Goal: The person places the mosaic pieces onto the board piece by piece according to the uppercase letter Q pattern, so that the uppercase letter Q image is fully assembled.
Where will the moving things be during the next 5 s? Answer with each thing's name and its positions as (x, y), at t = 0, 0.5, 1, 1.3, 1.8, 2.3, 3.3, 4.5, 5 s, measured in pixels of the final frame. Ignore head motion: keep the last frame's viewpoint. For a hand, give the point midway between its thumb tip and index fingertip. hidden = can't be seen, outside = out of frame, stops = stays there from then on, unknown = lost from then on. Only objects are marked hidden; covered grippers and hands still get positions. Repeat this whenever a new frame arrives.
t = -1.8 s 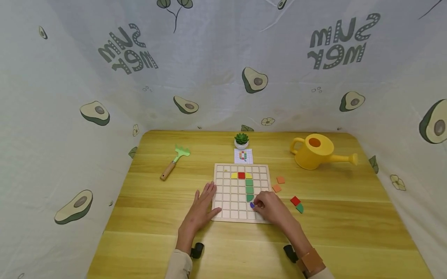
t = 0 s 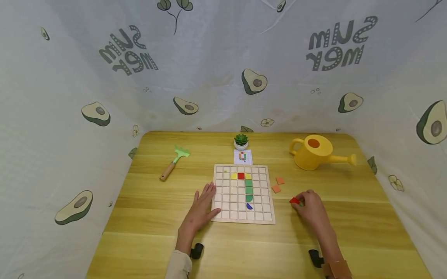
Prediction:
red square mosaic piece: (295, 201) (294, 202) (273, 197) (243, 198) stops
green quarter-circle mosaic piece: (299, 209) (299, 209) (299, 209) (299, 209) (299, 209) (299, 209) (294, 202) (250, 198) (233, 198)
right hand: (304, 205) (304, 203) (281, 198) (250, 198) (248, 199) (250, 197) (309, 211) (261, 198) (241, 197)

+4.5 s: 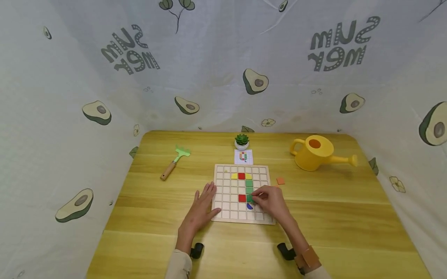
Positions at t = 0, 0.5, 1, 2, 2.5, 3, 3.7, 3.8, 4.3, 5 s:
green quarter-circle mosaic piece: (250, 198) (234, 198) stops
orange square mosaic piece: (276, 189) (276, 189) (276, 189) (276, 189) (277, 190) (278, 192) (276, 192) (274, 191) (263, 186) (243, 186)
right hand: (262, 198) (242, 197) (241, 197) (286, 190) (287, 191) (288, 192) (288, 192) (287, 191) (275, 185) (254, 185)

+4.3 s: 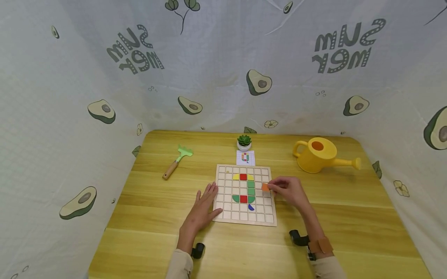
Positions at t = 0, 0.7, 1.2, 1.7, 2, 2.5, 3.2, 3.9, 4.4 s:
orange square mosaic piece: (265, 188) (244, 186) (237, 189) stops
right hand: (277, 186) (256, 186) (247, 188) (246, 191) (245, 191) (270, 181) (291, 182) stops

